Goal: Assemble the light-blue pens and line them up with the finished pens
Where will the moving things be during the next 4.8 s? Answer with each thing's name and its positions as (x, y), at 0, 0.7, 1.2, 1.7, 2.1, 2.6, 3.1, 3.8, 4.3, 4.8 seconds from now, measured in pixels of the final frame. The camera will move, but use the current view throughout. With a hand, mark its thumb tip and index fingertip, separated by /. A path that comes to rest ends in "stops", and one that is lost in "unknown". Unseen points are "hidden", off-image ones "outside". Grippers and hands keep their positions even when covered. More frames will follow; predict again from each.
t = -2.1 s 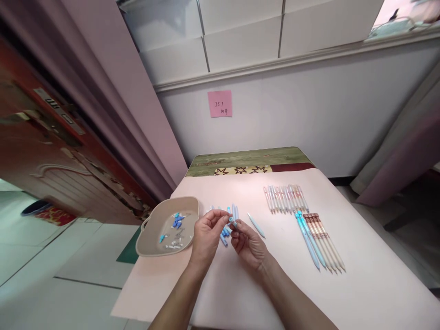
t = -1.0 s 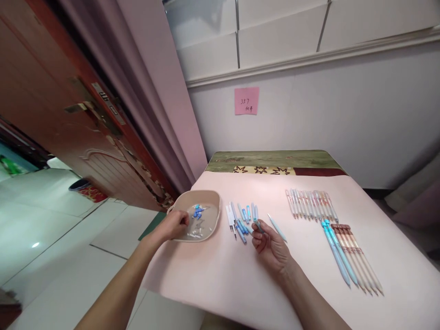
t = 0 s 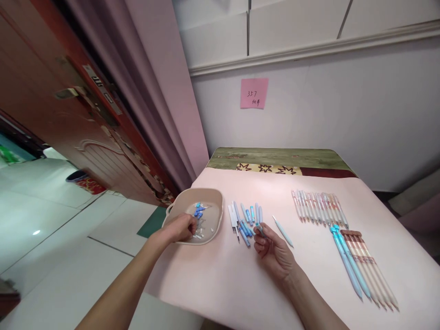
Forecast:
light-blue pen upper barrel: (260, 228) (258, 228) (257, 228) (259, 229) (257, 231) (245, 226) (252, 236) (252, 229) (256, 223) (257, 225)
light-blue pen lower barrel with refill: (283, 232) (283, 232) (283, 232) (283, 232) (283, 232) (282, 225) (280, 223) (285, 228) (289, 232) hidden
small white plastic pen insert: hidden (217, 219) (252, 223) hidden hidden hidden hidden hidden hidden (273, 233)
left hand: (187, 236)/(192, 235) (214, 221)/(215, 222) (252, 225)/(257, 228) (254, 229)/(256, 213) (262, 237)/(259, 230) (249, 234)/(248, 225) (254, 244)/(256, 234) (259, 231)/(261, 226) (259, 225)/(258, 216) (258, 229)/(257, 223)
right hand: (263, 230)/(262, 226) (261, 229)/(261, 228) (260, 231)/(259, 231) (263, 233)/(261, 232) (264, 231)/(257, 230) (283, 225)/(286, 227) (282, 225)/(281, 226) (271, 217)/(263, 220) (265, 221)/(261, 224) (271, 233)/(266, 222)

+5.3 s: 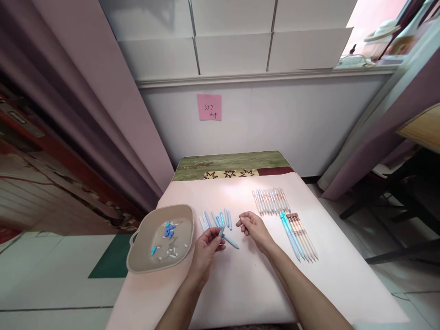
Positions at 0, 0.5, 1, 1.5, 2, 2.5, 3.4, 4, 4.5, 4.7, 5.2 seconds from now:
light-blue pen upper barrel: (221, 232) (226, 232) (222, 233) (217, 235) (221, 231) (223, 232) (219, 228) (212, 229) (214, 227) stops
light-blue pen lower barrel with refill: hidden hidden hidden hidden hidden hidden (249, 225) (241, 232) (240, 234) (240, 235) (239, 237)
small white plastic pen insert: (235, 231) (231, 226) (242, 230) (230, 226) (224, 223) hidden hidden hidden hidden hidden hidden
left hand: (224, 236)/(223, 232) (229, 236)/(229, 233) (226, 236)/(223, 233) (221, 237)/(217, 235) (225, 236)/(224, 231) (230, 238)/(228, 234) (216, 229)/(215, 229) (218, 228)/(217, 227) (219, 226)/(220, 227) (222, 227)/(223, 228) (225, 230)/(223, 228)
right hand: (240, 219)/(240, 219) (234, 224)/(230, 229) (239, 225)/(235, 221) (234, 222)/(232, 220) (227, 221)/(230, 222) (224, 226)/(224, 227) (248, 229)/(247, 228) (243, 234)/(239, 233) (240, 237)/(240, 236) (239, 238)/(239, 236) (237, 240)/(239, 234)

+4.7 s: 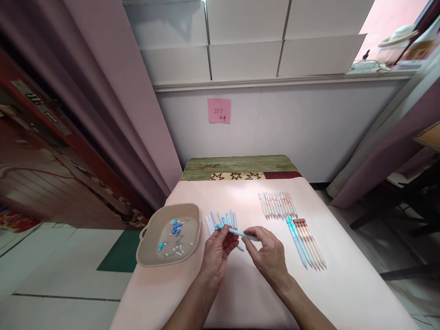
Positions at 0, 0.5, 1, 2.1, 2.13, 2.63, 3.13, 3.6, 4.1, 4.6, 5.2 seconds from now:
light-blue pen upper barrel: (223, 228) (223, 228) (222, 228) (225, 227) (225, 228) (223, 229) (220, 227) (226, 228) (233, 232) (241, 227) (238, 230)
light-blue pen lower barrel with refill: (246, 236) (245, 238) (244, 238) (241, 238) (241, 238) (243, 243) (240, 239) (240, 243) (243, 251) (249, 245) (251, 243)
left hand: (228, 226)/(229, 227) (231, 229)/(229, 227) (229, 229)/(226, 230) (234, 230)/(226, 225) (233, 230)/(225, 223) (233, 229)/(216, 214) (228, 227)/(215, 217) (232, 231)/(224, 220) (176, 220)/(173, 221) (179, 211)/(179, 211) (228, 221)/(229, 219)
right hand: (246, 238)/(245, 236) (244, 239)/(245, 234) (248, 242)/(248, 243) (247, 242)/(249, 249) (247, 242)/(249, 250) (242, 246)/(245, 246) (243, 241)/(244, 246) (241, 244)/(242, 247) (244, 252)/(243, 257) (250, 246)/(247, 248) (256, 247)/(252, 247)

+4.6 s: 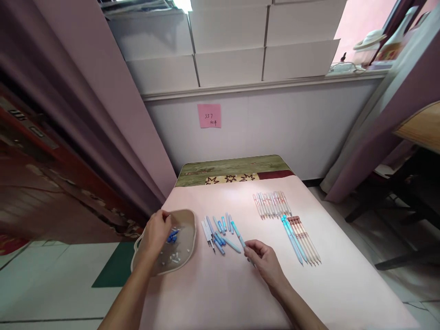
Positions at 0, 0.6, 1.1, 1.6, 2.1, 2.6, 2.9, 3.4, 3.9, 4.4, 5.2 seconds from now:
light-blue pen upper barrel: (235, 229) (232, 233) (240, 234) (278, 234) (280, 237) (280, 237) (280, 237) (280, 237) (280, 228) (284, 223) (283, 228)
light-blue pen lower barrel with refill: (245, 247) (246, 245) (250, 250) (281, 250) (285, 258) (285, 258) (285, 258) (285, 258) (285, 248) (291, 243) (293, 253)
small blue pen clicker cap: hidden (225, 227) (235, 225) (273, 227) hidden hidden hidden (273, 223) (277, 221) (282, 217) (281, 222)
left hand: (174, 218)/(174, 218) (221, 224)/(223, 222) (238, 226)/(235, 223) (270, 228)/(274, 225) (276, 219)/(280, 215) (282, 214)/(285, 213) (283, 215)/(286, 215) (271, 229)/(272, 230) (281, 240)/(280, 238) (289, 241)/(288, 237) (236, 285)/(239, 291)
right hand: (245, 248)/(243, 250) (250, 248)/(247, 249) (255, 257)/(254, 255) (286, 256)/(286, 256) (306, 249)/(306, 253) (306, 250)/(306, 252) (307, 251)/(306, 254) (301, 256)/(302, 261) (292, 256)/(294, 262) (295, 250)/(297, 254) (266, 256)/(268, 263)

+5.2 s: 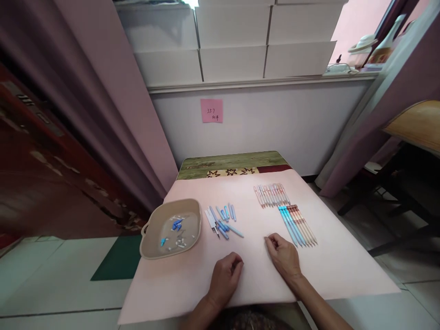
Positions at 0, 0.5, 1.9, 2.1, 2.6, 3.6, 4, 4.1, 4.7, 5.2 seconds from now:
light-blue pen upper barrel: (227, 213) (227, 213) (241, 214) (240, 215) (240, 219) (245, 217) (245, 216) (243, 216) (246, 214) (247, 214)
left hand: (241, 263)/(243, 268) (239, 265)/(241, 273) (235, 240)/(234, 242) (236, 220)/(233, 219) (236, 220)/(235, 220) unknown
right hand: (267, 238)/(269, 245) (266, 240)/(268, 247) (242, 217)/(241, 218) (242, 218)/(240, 220) (242, 221)/(240, 222) (246, 218)/(243, 215) (246, 217)/(243, 214) (246, 217)/(242, 213) (248, 215)/(248, 213) (248, 216)/(249, 213)

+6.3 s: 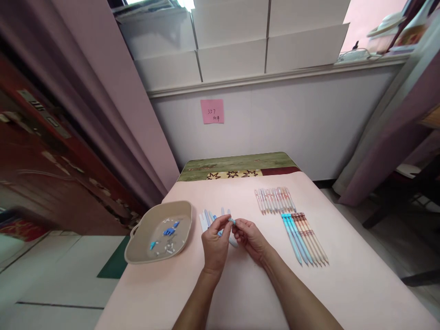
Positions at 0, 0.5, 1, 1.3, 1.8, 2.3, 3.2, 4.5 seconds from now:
left hand: (231, 223)/(230, 217) (226, 218)/(221, 213) (231, 226)/(232, 221) (176, 214)/(178, 214) unknown
right hand: (237, 221)/(233, 226) (241, 214)/(233, 223) (232, 230)/(229, 229) (236, 225)/(233, 224) (236, 224)/(233, 225) (235, 224)/(232, 224) (234, 222)/(232, 224) (231, 230)/(228, 228)

